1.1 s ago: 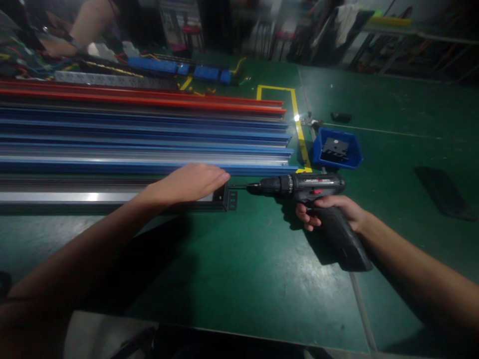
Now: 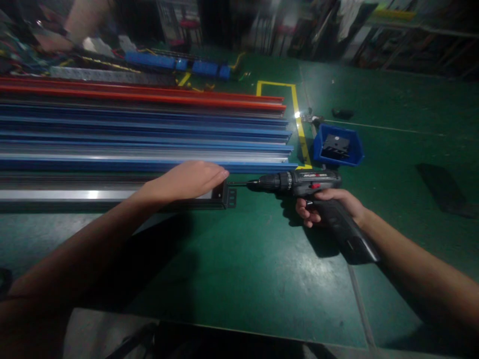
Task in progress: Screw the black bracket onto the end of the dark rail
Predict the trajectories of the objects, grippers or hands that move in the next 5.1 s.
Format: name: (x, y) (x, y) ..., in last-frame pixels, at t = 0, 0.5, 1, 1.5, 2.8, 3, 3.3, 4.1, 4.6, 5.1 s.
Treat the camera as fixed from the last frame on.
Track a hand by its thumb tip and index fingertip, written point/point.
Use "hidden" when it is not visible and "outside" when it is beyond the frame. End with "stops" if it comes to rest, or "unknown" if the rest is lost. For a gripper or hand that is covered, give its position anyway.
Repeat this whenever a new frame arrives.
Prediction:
right hand: (317, 197)/(303, 204) (317, 194)/(303, 202) (317, 192)/(303, 201) (317, 189)/(303, 200) stops

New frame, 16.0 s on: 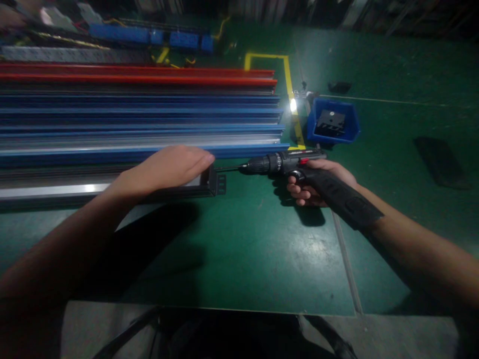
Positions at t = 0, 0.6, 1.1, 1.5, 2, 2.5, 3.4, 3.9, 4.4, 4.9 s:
right hand: (307, 162)/(292, 178) (308, 163)/(293, 179) (307, 164)/(293, 178) (310, 168)/(292, 181) (312, 180)/(289, 184) (309, 180)/(292, 184) (307, 186)/(297, 192) (307, 188)/(300, 193) (306, 187)/(296, 193) (309, 184)/(294, 194)

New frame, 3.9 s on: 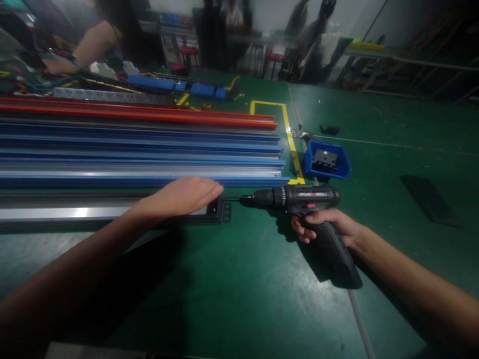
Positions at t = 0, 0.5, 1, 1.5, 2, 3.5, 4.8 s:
right hand: (308, 221)/(302, 226) (307, 220)/(298, 225) (310, 218)/(296, 226) (310, 216)/(294, 224) (309, 214)/(294, 223) (308, 208)/(293, 214) (309, 204)/(294, 216)

